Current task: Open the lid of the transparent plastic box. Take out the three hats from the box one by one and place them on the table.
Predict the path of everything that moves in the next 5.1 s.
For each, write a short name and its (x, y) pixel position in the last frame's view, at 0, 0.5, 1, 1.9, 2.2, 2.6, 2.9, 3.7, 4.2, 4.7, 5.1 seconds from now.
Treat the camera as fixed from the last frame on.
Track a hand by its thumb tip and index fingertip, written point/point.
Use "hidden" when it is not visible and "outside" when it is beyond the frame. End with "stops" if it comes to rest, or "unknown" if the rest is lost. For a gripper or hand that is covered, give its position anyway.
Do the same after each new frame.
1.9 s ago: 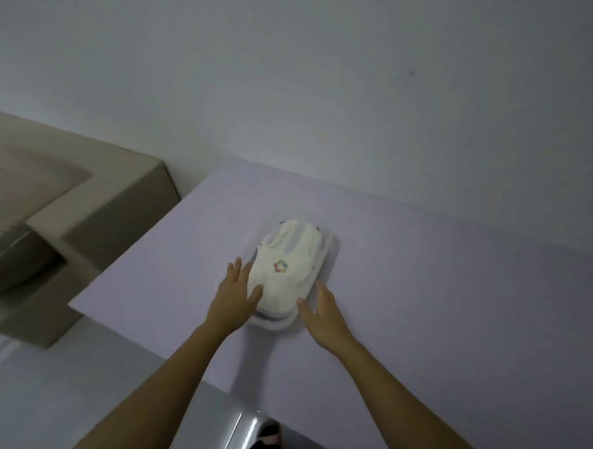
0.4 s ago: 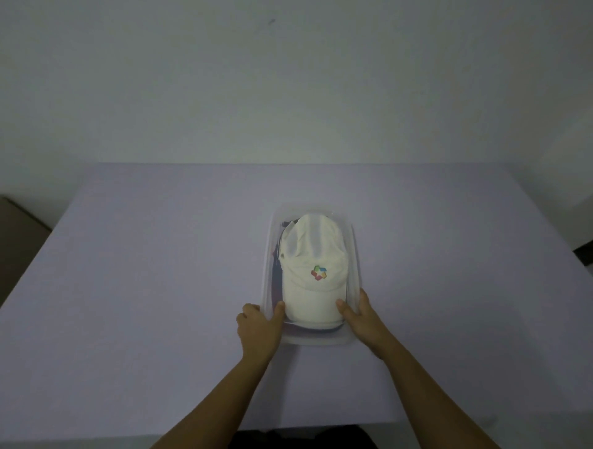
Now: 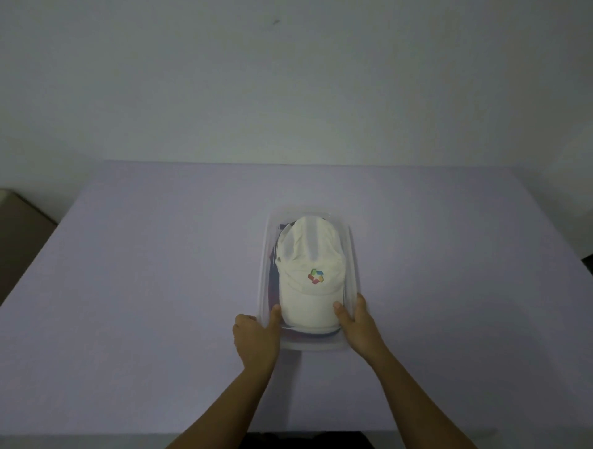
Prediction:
transparent plastic lid: (309, 277) (310, 274) (253, 241) (224, 283) stops
white cap with colorful logo: (310, 273) (310, 273) (310, 273) (310, 273) (311, 270) (329, 218) (394, 203) (379, 193) stops
navy cap with maroon brim: hidden (271, 289) (271, 289) (271, 289) (271, 289) (271, 289) (271, 289) (305, 278) (304, 259) (402, 274) (397, 305)
left hand: (277, 304)/(261, 323) (275, 300)/(256, 312) (200, 281)/(187, 265) (200, 311)/(178, 294) (271, 274)/(250, 261) (265, 279)/(256, 271) stops
right hand: (335, 302)/(346, 291) (337, 300)/(345, 289) (342, 316)/(355, 287) (331, 318)/(327, 267) (318, 335)/(295, 281) (367, 247)/(347, 208) (420, 255)/(401, 219) (308, 329)/(297, 278) (323, 286)/(311, 246) (429, 335)/(437, 295) (428, 363)/(411, 322)

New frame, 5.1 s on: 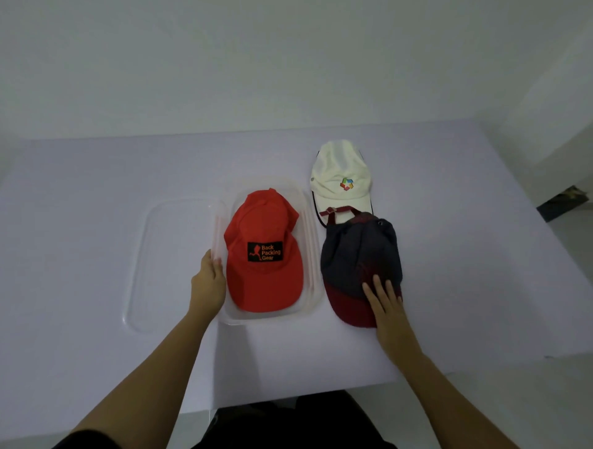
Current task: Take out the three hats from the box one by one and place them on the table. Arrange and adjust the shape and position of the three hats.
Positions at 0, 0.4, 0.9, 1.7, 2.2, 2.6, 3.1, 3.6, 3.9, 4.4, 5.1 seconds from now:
navy cap with maroon brim: (361, 268) (348, 239) (367, 249) (367, 249) (367, 249) (367, 249) (329, 248) (338, 224) (348, 208) (355, 211) (369, 213)
red cap with black patch: (264, 250) (264, 250) (258, 244) (457, 126) (420, 220) stops
left hand: (214, 259)/(208, 251) (213, 259)/(207, 252) (214, 258)/(211, 251) (429, 148)/(413, 134) (410, 234)/(393, 228) (408, 247)/(403, 226) (356, 288)/(337, 253) (357, 263)/(363, 222) (380, 238)/(375, 211) (364, 250)/(351, 218) (379, 260)/(389, 211)
right hand: (386, 321)/(369, 284) (356, 291)/(346, 246) (280, 290)/(262, 243) (466, 192)/(488, 165) (468, 266)/(445, 231) (452, 273)/(447, 230) (379, 291)/(376, 249) (387, 258)/(395, 220) (377, 248)/(393, 210) (387, 253)/(405, 208) (398, 254)/(408, 210)

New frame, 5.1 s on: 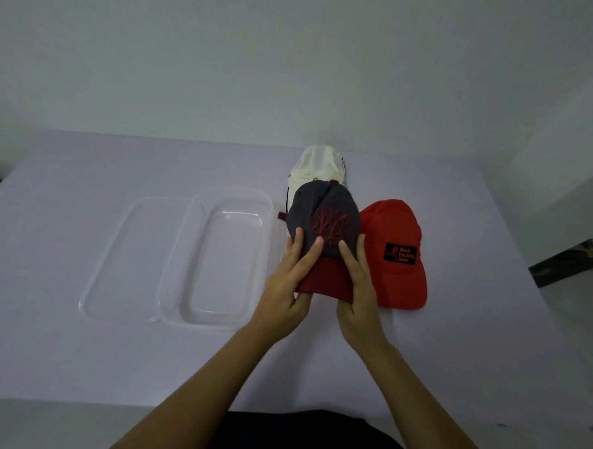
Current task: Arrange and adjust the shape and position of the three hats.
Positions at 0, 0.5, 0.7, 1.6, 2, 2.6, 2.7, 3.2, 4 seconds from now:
navy cap with maroon brim: (324, 237) (317, 257) (304, 258) (319, 290) (317, 297) (323, 291) stops
red cap with black patch: (394, 254) (394, 254) (394, 254) (394, 254) (394, 254) (394, 254) (394, 254) (398, 258) (423, 242)
left hand: (309, 283)/(320, 236) (295, 195)/(313, 207) (295, 195)/(306, 214) (311, 240)/(301, 254) (300, 248)/(297, 256) (350, 279)/(353, 258) (376, 308)/(378, 277) (393, 302)/(385, 274) (404, 282)/(399, 240)
right hand: (337, 282)/(343, 238) (331, 301)/(327, 266) (344, 314)/(320, 273) (336, 271)/(329, 262) (337, 271)/(334, 264) (410, 304)/(414, 265) (412, 323)/(427, 279) (417, 303)/(429, 272) (429, 285)/(448, 247)

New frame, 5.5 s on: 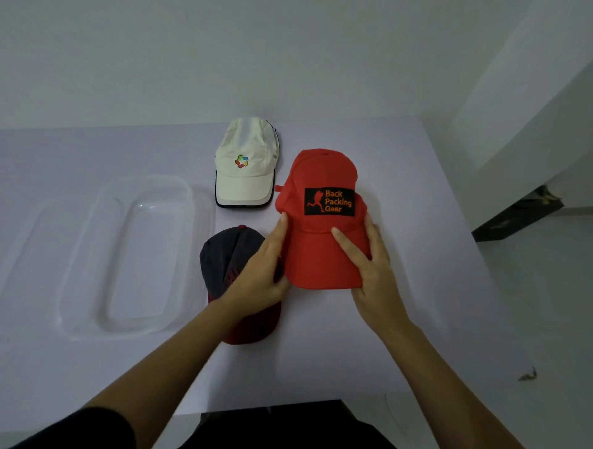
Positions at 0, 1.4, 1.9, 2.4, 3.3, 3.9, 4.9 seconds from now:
white cap with colorful logo: (246, 162) (246, 162) (246, 162) (246, 162) (241, 160) (243, 134) (240, 121)
red cap with black patch: (323, 218) (334, 275) (336, 283) (325, 281) stops
left hand: (290, 272)/(285, 218) (325, 221)/(327, 223) (316, 230)/(308, 232) (280, 175)/(277, 171) (232, 197)/(228, 168) (234, 169)/(227, 130) (221, 153)/(209, 127)
right hand: (345, 263)/(341, 226) (358, 254)/(350, 247) (349, 255)/(349, 258) (342, 203)/(349, 190) (246, 200)/(259, 171) (249, 170)/(258, 131) (239, 153)/(259, 124)

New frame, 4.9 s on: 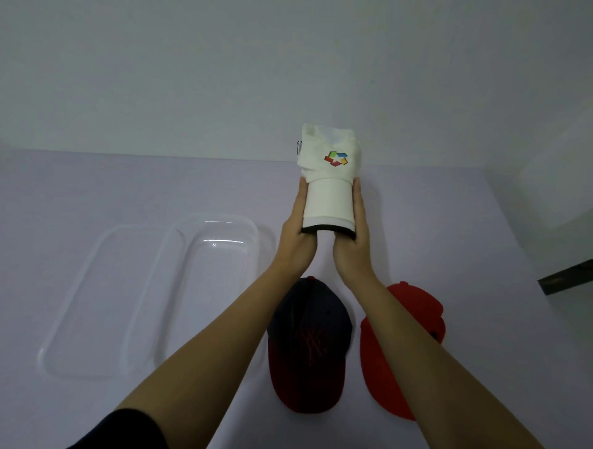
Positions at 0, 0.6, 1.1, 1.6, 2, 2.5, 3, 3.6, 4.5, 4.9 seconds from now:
white cap with colorful logo: (329, 176) (327, 192) (308, 214) (314, 235) (319, 225) (316, 224) (327, 210) (325, 203) (310, 225) (303, 226)
left hand: (313, 210)/(302, 181) (322, 169)/(318, 167) (328, 182)/(315, 178) (312, 188)/(303, 196) (317, 174)/(312, 182) (318, 165)/(310, 169) (303, 196)/(315, 204) (308, 209)/(314, 201) (303, 187)/(292, 193) (307, 194)/(288, 200)
right hand: (334, 213)/(353, 183) (333, 239)/(337, 195) (355, 202)/(361, 162) (340, 196)/(340, 205) (345, 177)/(342, 186) (364, 215)/(326, 215) (350, 210)/(346, 187) (344, 217)/(328, 202) (329, 240)/(315, 229) (321, 241)/(307, 231)

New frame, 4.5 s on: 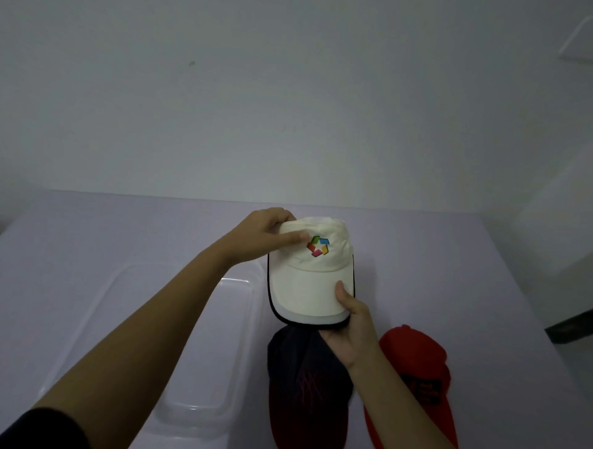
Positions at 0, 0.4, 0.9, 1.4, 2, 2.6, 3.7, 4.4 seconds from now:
white cap with colorful logo: (311, 268) (305, 269) (299, 273) (298, 274) (311, 267) (299, 271) (306, 268) (310, 263)
left hand: (306, 232)/(296, 238) (309, 239)/(292, 244) (313, 242)/(293, 247) (320, 238)/(300, 253) (334, 225)/(311, 234) (327, 227)/(309, 229) (308, 220)/(299, 235) (253, 209)/(259, 219)
right hand: (329, 282)/(317, 271) (321, 283)/(309, 272) (311, 285)/(302, 272) (308, 289)/(302, 269) (318, 280)/(319, 258) (303, 281)/(311, 258) (319, 281)/(309, 270) (327, 278)/(317, 267)

